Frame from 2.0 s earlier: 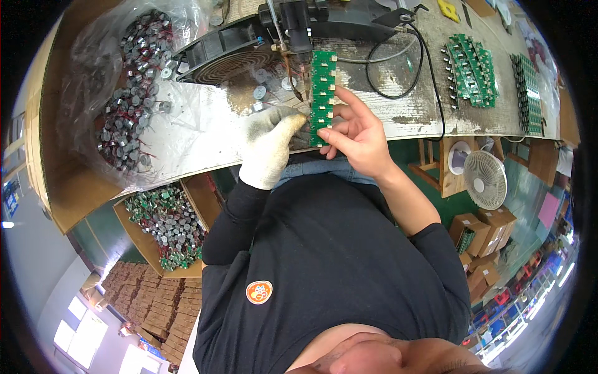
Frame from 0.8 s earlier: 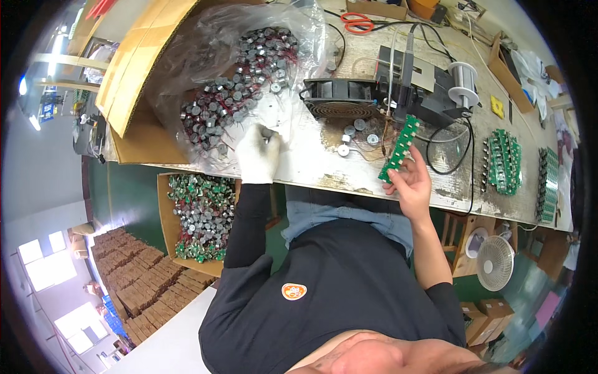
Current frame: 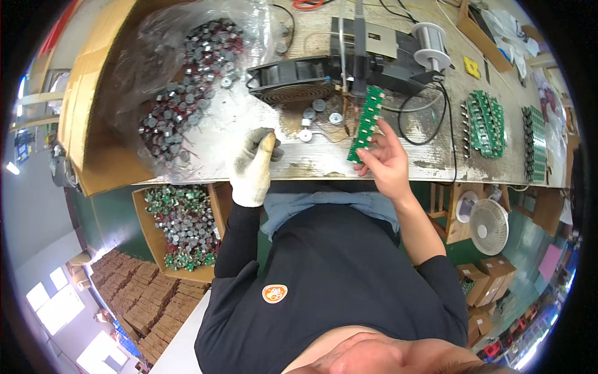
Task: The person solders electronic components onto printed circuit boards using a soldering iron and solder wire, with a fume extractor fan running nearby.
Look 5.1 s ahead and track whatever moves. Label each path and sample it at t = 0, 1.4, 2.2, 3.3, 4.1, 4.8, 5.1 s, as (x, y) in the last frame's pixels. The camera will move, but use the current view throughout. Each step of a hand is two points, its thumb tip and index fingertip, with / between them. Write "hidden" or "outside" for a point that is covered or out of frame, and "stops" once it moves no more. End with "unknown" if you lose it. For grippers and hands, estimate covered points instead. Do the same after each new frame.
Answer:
left hand: (271, 137)/(273, 132) (336, 147)/(341, 149) (341, 148)/(342, 150) (238, 88)/(224, 79) (251, 114)/(248, 100) (259, 101)/(254, 98) (249, 112)/(246, 105)

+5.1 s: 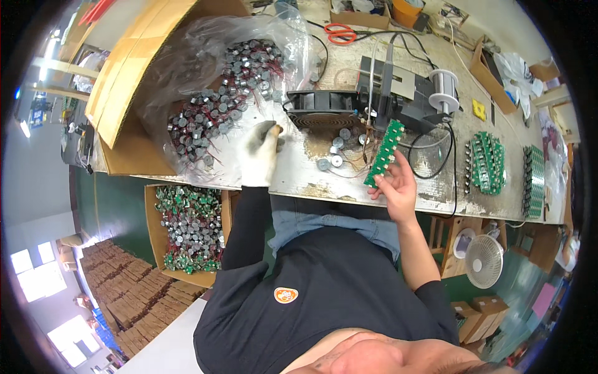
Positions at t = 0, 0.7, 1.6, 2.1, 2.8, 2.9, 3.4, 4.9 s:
green circuit board strip: (385, 154) (385, 149) (384, 142) (385, 143) (385, 145) (385, 145) (386, 153) (424, 150)
left hand: (277, 130)/(275, 123) (352, 179)/(352, 181) (353, 175)/(353, 179) (353, 177)/(354, 177) (352, 173)/(351, 175) (352, 173)/(352, 175) (354, 187)/(348, 179) (430, 160)/(434, 155)

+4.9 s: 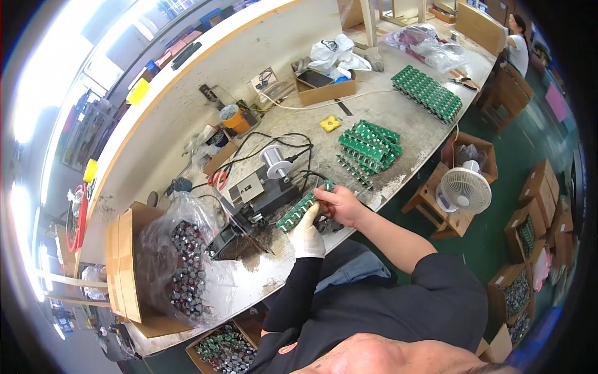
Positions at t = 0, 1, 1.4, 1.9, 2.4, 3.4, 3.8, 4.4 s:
green circuit board strip: (304, 207) (326, 190) (326, 184) (326, 186) (326, 194) (214, 353) (215, 351) hidden
left hand: (314, 208)/(315, 201) (330, 195)/(325, 190) (331, 188)/(326, 185) (329, 192)/(324, 187) (318, 198)/(319, 190) (215, 348)/(211, 350) (229, 339)/(216, 345) (202, 312)/(202, 313)
right hand: (319, 187)/(319, 193) (336, 177)/(327, 183) (337, 168)/(324, 177) (339, 170)/(328, 182) (323, 214)/(321, 192) (369, 132)/(373, 122) (375, 131)/(379, 127) (379, 139)/(382, 135)

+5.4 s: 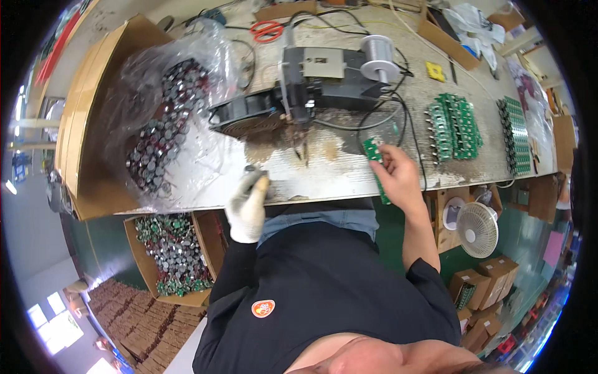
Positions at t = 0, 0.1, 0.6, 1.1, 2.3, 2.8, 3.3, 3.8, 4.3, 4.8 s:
green circuit board strip: (377, 170) (378, 172) (327, 191) (320, 194) (318, 195) (319, 194) (315, 195) (333, 176) stops
round metal component with wires: (250, 169) (253, 170) (265, 167) (269, 168) (271, 166) (270, 165) (271, 163) stops
left hand: (264, 179)/(264, 172) (275, 180)/(276, 174) (298, 180)/(295, 177) (303, 175)/(306, 178) (300, 175)/(303, 177) (301, 171)/(303, 175) (298, 172)/(303, 176) (185, 157)/(173, 149) (203, 164)/(195, 163) (212, 167)/(205, 162)
right hand: (375, 165)/(381, 153) (375, 166)/(381, 156) (328, 187)/(332, 172) (322, 191)/(324, 176) (318, 193)/(322, 178) (320, 193)/(322, 176) (317, 193)/(321, 178) (330, 182)/(337, 153) (329, 182)/(334, 154) (327, 189)/(336, 152)

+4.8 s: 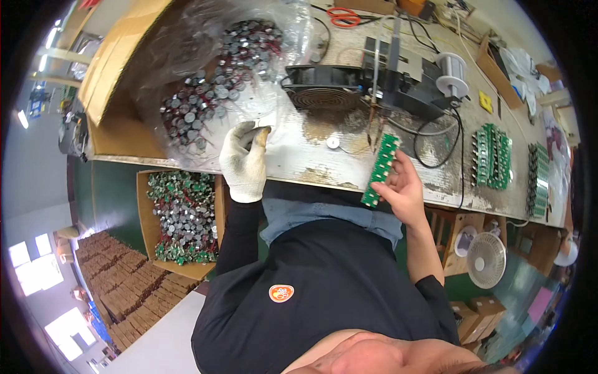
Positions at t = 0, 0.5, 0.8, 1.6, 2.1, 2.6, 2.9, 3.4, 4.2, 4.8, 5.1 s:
green circuit board strip: (380, 169) (371, 170) (372, 172) (373, 173) (370, 177) (371, 179) (371, 177) (371, 176) (374, 169) stops
round metal component with wires: (249, 138) hidden hidden hidden hidden hidden hidden hidden (323, 135) stops
left hand: (265, 133)/(257, 126) (349, 165)/(349, 164) (359, 162)/(360, 166) (360, 158)/(361, 163) (359, 161)/(360, 166) (358, 155)/(360, 161) (358, 154)/(360, 155) (346, 166)/(340, 154) (246, 86)/(250, 82) (243, 81)/(252, 74) (251, 84)/(251, 80)
right hand: (376, 183)/(390, 150) (370, 187)/(379, 153) (371, 189)/(380, 153) (370, 191)/(381, 155) (368, 196)/(380, 158) (368, 196)/(379, 160) (368, 196)/(380, 157) (369, 193)/(382, 157) (373, 182)/(385, 150) stops

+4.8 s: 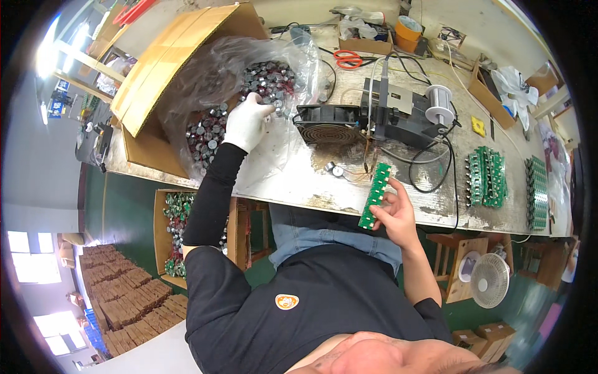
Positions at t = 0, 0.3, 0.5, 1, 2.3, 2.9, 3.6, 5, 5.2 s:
round metal component with wires: hidden hidden (277, 122) (292, 168) hidden hidden hidden hidden hidden
left hand: (262, 117)/(270, 111) (269, 119)/(269, 116) (275, 134)/(276, 127) (317, 183)/(315, 177) (357, 186)/(357, 188) stops

